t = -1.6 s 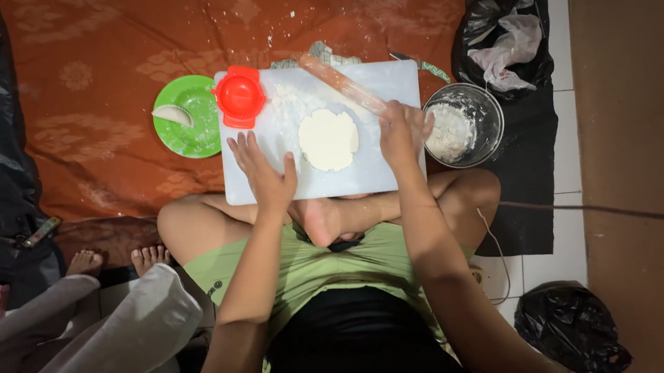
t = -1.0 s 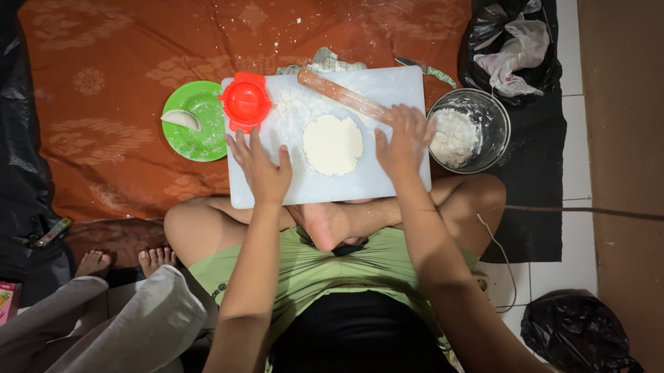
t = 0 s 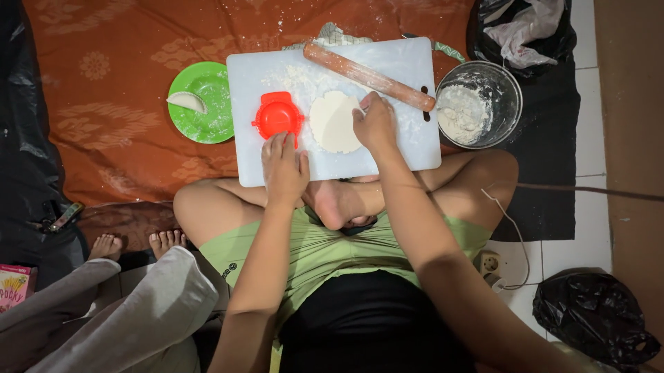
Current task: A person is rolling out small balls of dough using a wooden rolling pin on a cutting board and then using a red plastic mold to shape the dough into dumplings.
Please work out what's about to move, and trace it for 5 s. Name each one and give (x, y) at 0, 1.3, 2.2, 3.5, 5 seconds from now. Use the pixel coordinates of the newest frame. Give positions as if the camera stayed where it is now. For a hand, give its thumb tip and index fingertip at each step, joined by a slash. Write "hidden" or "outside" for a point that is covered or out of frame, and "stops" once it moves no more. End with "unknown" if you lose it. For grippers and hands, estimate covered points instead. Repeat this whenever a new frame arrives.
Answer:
red plastic dumpling mold: (278, 119) (350, 105) (357, 138) hidden (351, 138)
white dough wrapper: (336, 122) (345, 139) (352, 106) stops
left hand: (304, 153)/(293, 136) (300, 123)/(331, 115) (342, 109)/(335, 97) (316, 116)/(307, 110) (329, 117)/(313, 100)
right hand: (355, 112)/(363, 109) (406, 121)/(393, 116) (372, 103)/(377, 94) (340, 150)/(343, 118) (365, 113)/(386, 92)

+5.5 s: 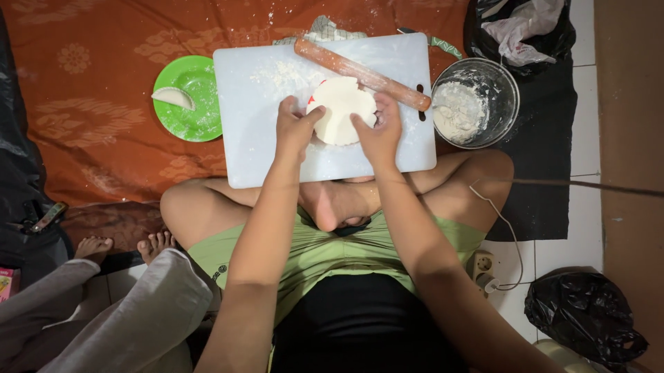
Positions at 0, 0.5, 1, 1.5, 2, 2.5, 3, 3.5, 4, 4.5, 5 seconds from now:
red plastic dumpling mold: (314, 103) (314, 121) (329, 108) (351, 89) (348, 92) (307, 113) (302, 120) (303, 119) (316, 127) (349, 111) (324, 138)
white dough wrapper: (340, 111) (348, 132) (343, 120) (349, 122) (345, 123) (344, 127) (341, 127) (341, 126) (354, 132) (350, 141) (358, 147)
left hand: (323, 107)/(292, 100) (334, 135)/(321, 121) (335, 117)/(321, 99) (335, 114)/(329, 96) (336, 112)/(330, 97) (332, 126)/(319, 108) (337, 133)/(316, 110) (343, 141)/(317, 106) (340, 142)/(327, 115) (338, 130)/(327, 116) (344, 135)/(335, 123)
right hand: (352, 114)/(377, 95) (361, 127)/(375, 108) (351, 108)/(358, 80) (357, 110)/(378, 76) (353, 111)/(373, 66) (349, 113)/(370, 72) (352, 136)/(367, 88) (352, 142)/(370, 89) (353, 132)/(380, 88) (364, 140)/(387, 91) (371, 134)/(382, 103)

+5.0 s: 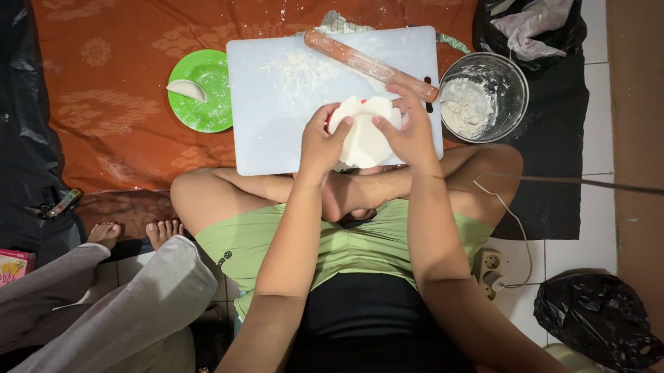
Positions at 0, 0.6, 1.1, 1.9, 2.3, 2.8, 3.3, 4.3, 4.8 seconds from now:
red plastic dumpling mold: (331, 121) (368, 107) (355, 99) (320, 115) (321, 114) (321, 112) (349, 102) (318, 121) (322, 123)
white dough wrapper: (363, 131) (368, 133) (358, 128) (357, 123) (358, 121) (355, 118) (352, 131) stops
left hand: (350, 118)/(342, 107) (358, 125)/(350, 117) (351, 113)/(340, 109) (362, 137)/(338, 116) (359, 136)/(336, 115) (354, 135)/(333, 114) (339, 118)/(331, 118) (337, 121)/(330, 115) (345, 122)/(339, 125)
right hand: (377, 119)/(388, 88) (368, 116)/(392, 78) (369, 135)/(384, 85) (370, 139)/(385, 82) (365, 142)/(384, 84) (358, 144)/(383, 83) (360, 132)/(379, 84) (364, 129)/(377, 92) (364, 123)/(383, 89)

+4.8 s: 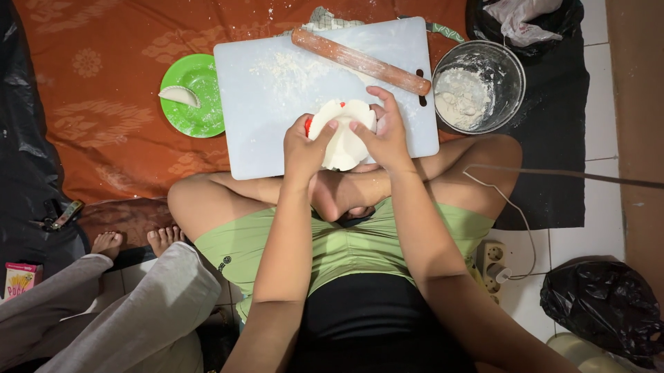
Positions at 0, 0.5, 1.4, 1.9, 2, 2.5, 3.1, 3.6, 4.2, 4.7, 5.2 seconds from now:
red plastic dumpling mold: (310, 125) (313, 123) (340, 109) (341, 109) (340, 108) (341, 110) (318, 128) (315, 125) stops
left hand: (333, 123)/(328, 126) (339, 121)/(330, 127) (336, 124)/(330, 121) (333, 124)/(328, 117) (332, 125)/(327, 116) (333, 127)/(328, 121) (338, 131)/(326, 116) stops
right hand: (353, 123)/(370, 88) (352, 117)/(381, 80) (355, 130)/(368, 86) (356, 129)/(366, 88) (356, 129)/(367, 88) (353, 130)/(363, 93) (354, 120)/(370, 96) (356, 121)/(370, 94) (361, 136)/(374, 86) (363, 134)/(378, 84) (357, 135)/(376, 84)

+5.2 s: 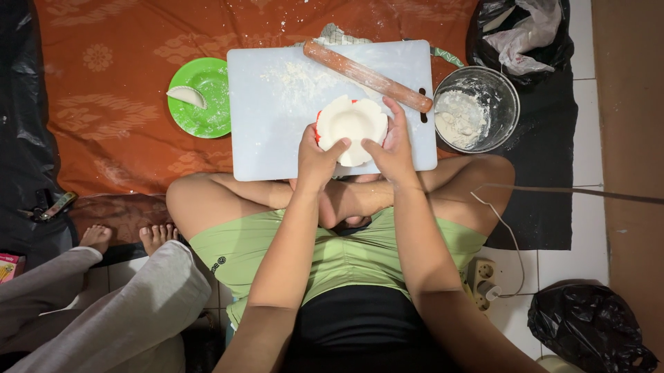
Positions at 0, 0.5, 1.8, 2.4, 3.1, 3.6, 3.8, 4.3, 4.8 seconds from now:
red plastic dumpling mold: (319, 131) (313, 131) (315, 128) (333, 143) (371, 147) (351, 146) (351, 147) (333, 127) (322, 128)
white dough wrapper: (352, 130) (348, 131) (348, 129) (355, 133) (381, 139) (355, 134) (351, 135) hidden hidden
small dough scrap: hidden hidden hidden hidden hidden hidden hidden (365, 119) (357, 132)
left hand: (348, 139)/(330, 128) (340, 143)/(319, 120) (345, 143)/(321, 117) (334, 144)/(330, 122) (386, 156)/(375, 143) (361, 153)/(353, 138) (358, 156)/(351, 142) (335, 134)/(323, 120) (320, 139)/(304, 118)
right hand: (363, 143)/(385, 96) (358, 147)/(381, 97) (358, 144)/(392, 97) (373, 129)/(385, 100) (428, 114)/(392, 136) (359, 149)/(377, 99) (362, 140)/(376, 102) (378, 119)/(378, 107) (354, 143)/(359, 122)

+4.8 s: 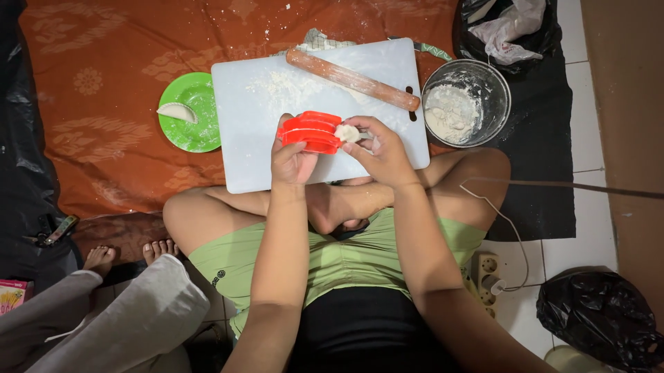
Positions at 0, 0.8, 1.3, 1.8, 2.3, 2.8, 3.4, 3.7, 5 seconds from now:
red plastic dumpling mold: (310, 133) (296, 129) (322, 133) (335, 115) (335, 116) (315, 122) (311, 129) (304, 126) (232, 78)
white dough wrapper: hidden hidden hidden (331, 112) (313, 115) (243, 119) (161, 109) (168, 89) (164, 82)
small dough scrap: (348, 133) (384, 121) (382, 122) (382, 122) (382, 122) (382, 122) (382, 122) (382, 122) (374, 122)
left hand: (308, 144)/(291, 124) (274, 130)/(279, 120) (300, 120)/(305, 106) (345, 127)/(318, 103) (328, 123)/(306, 108) (248, 120)/(243, 116) (174, 105)/(166, 108) (180, 90)/(166, 89) (214, 72)/(208, 68)
right hand: (343, 146)/(346, 124) (380, 132)/(384, 114) (343, 130)/(342, 134) (350, 124)/(354, 131) (351, 123)/(353, 126) (340, 124)/(339, 127) (336, 129)/(339, 129) (328, 127)/(331, 126) (359, 129)/(375, 105)

